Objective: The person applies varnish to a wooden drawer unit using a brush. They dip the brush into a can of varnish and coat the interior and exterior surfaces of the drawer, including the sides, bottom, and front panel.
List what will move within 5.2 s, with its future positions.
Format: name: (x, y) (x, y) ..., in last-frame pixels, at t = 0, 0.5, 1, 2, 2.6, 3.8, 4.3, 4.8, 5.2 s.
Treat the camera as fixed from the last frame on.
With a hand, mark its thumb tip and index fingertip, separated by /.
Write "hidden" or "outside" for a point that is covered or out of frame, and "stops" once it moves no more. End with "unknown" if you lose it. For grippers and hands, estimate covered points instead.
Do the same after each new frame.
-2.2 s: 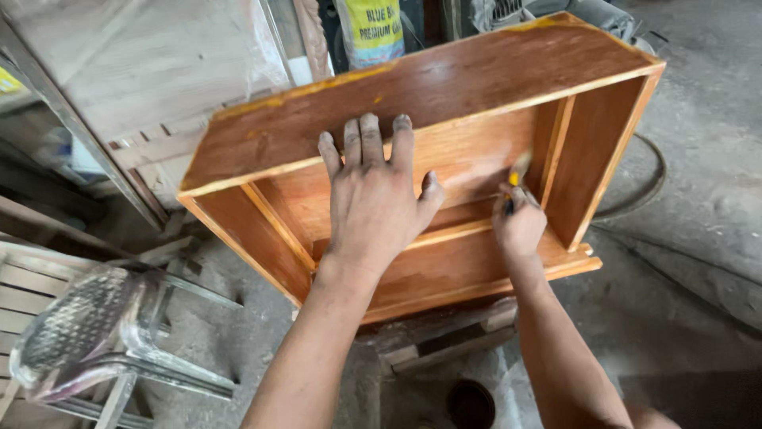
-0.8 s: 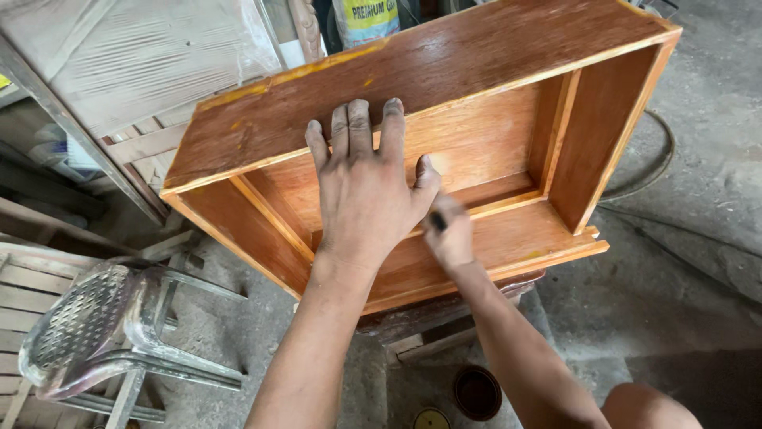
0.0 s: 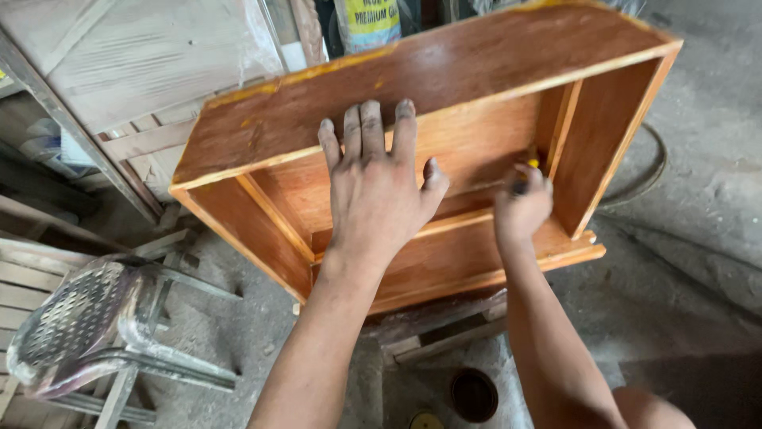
wooden drawer: (424, 164) (424, 164) (424, 164) (424, 164) (417, 185) (454, 97) (469, 109) (471, 158) (467, 225)
yellow-handled paintbrush: (531, 166) (526, 186) (521, 206) (677, 242) (450, 121) (653, 89) (660, 125) (684, 196) (550, 370)
left hand: (431, 167)/(402, 108) (439, 168)/(415, 110) (435, 167)/(410, 112) (414, 217)/(394, 154) (345, 311)/(342, 297) (243, 89)/(217, 72) unknown
right hand: (506, 176)/(507, 172) (456, 187)/(471, 186) (523, 215)/(525, 213) (645, 227)/(649, 222) (476, 118)/(479, 109) (618, 116)/(644, 122) (614, 140)/(631, 131) (638, 191)/(653, 192) (545, 356)/(555, 349)

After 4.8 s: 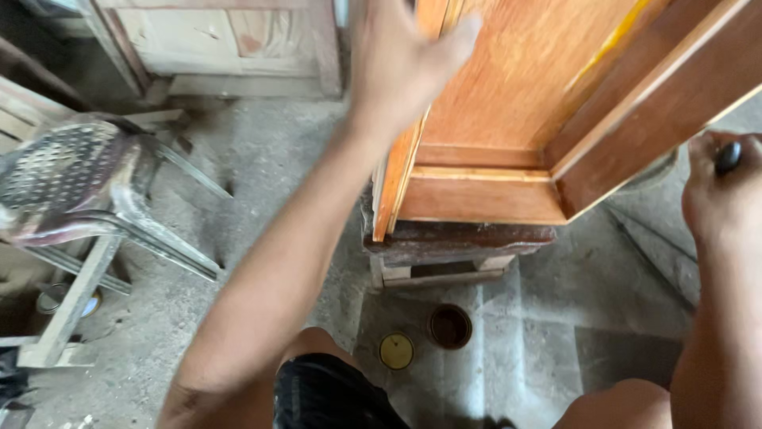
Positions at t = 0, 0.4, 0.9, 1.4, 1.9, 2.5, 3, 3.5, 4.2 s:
wooden drawer: (530, 83) (519, 146) (523, 165) (533, 148) (611, 39) stops
yellow-handled paintbrush: (729, 156) (539, 295) (469, 315) (536, 342) (677, 255) (651, 135) (620, 115) outside outside
left hand: (467, 33)/outside (441, 142)/(397, 108) (443, 173)/(408, 142) (434, 176)/(403, 146) (495, 213)/(493, 190) (469, 226)/(470, 196) (472, 216)/(472, 190) (478, 221)/(476, 194) (480, 225)/(475, 195)
right hand: (689, 145)/(699, 149) (539, 283)/(547, 280) (463, 314)/(466, 308) (543, 343)/(548, 344) (700, 263)/(725, 261) (643, 159)/(656, 154) (640, 122)/(649, 107) outside outside

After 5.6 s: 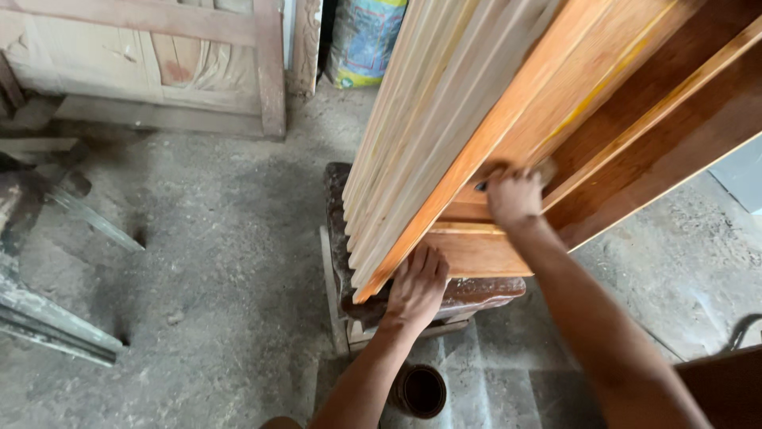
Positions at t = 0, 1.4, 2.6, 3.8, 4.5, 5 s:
yellow-handled paintbrush: (524, 178) (485, 187) (546, 235) (650, 199) (583, 245) (750, 115)
right hand: (497, 187)/(506, 179) (493, 189)/(485, 180) (537, 219)/(544, 217) (616, 197)/(637, 214) (572, 278)/(572, 272) (745, 121)/(752, 119)

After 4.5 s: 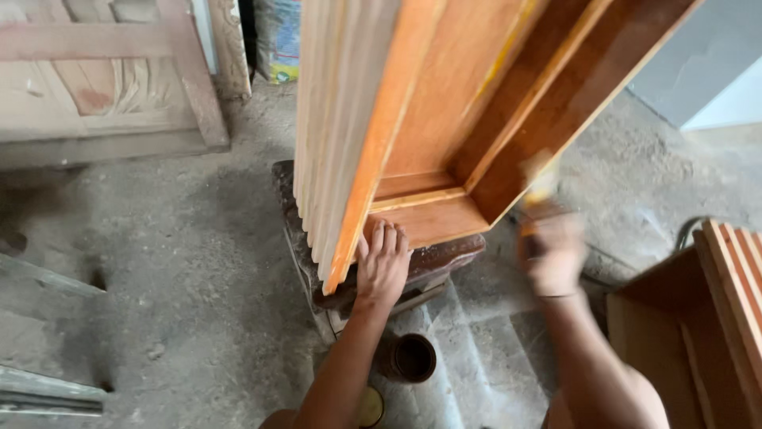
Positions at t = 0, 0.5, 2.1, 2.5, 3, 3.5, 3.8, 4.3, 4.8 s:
yellow-handled paintbrush: (538, 200) (669, 53) (589, 138) outside (629, 167) (575, 97) (500, 107) (464, 210) (443, 215)
left hand: (408, 249)/(397, 227) (409, 249)/(399, 225) (404, 247)/(398, 225) (411, 253)/(398, 227) (413, 254)/(402, 226) (412, 255)/(399, 230) (411, 254)/(398, 228) (412, 244)/(394, 219) (462, 199)/(462, 167)
right hand: (532, 234)/(531, 228) (665, 60)/(671, 56) (599, 171)/(596, 172) (683, 109)/(698, 95) (611, 189)/(613, 189) (563, 91)/(571, 90) (500, 109)/(506, 95) (464, 217)/(470, 207) (440, 228)/(442, 212)

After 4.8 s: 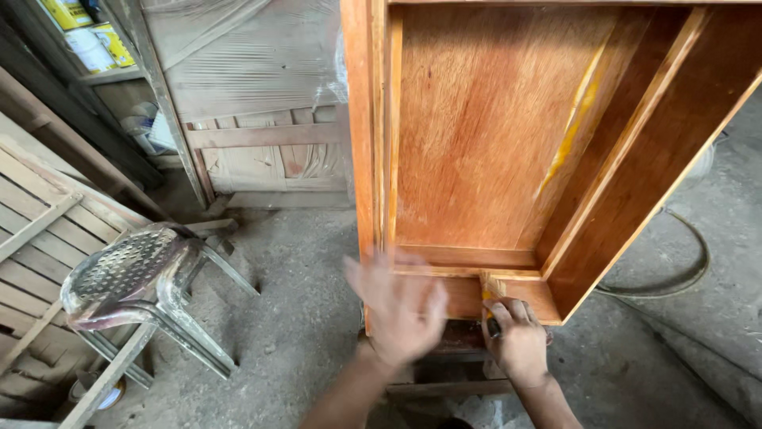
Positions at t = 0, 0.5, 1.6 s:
yellow-handled paintbrush: (489, 304) (522, 312) outside
left hand: (444, 286)/(420, 258) (410, 67)/(371, 30) outside/(288, 403)
right hand: (486, 317)/(487, 301) (518, 319)/(524, 302) outside

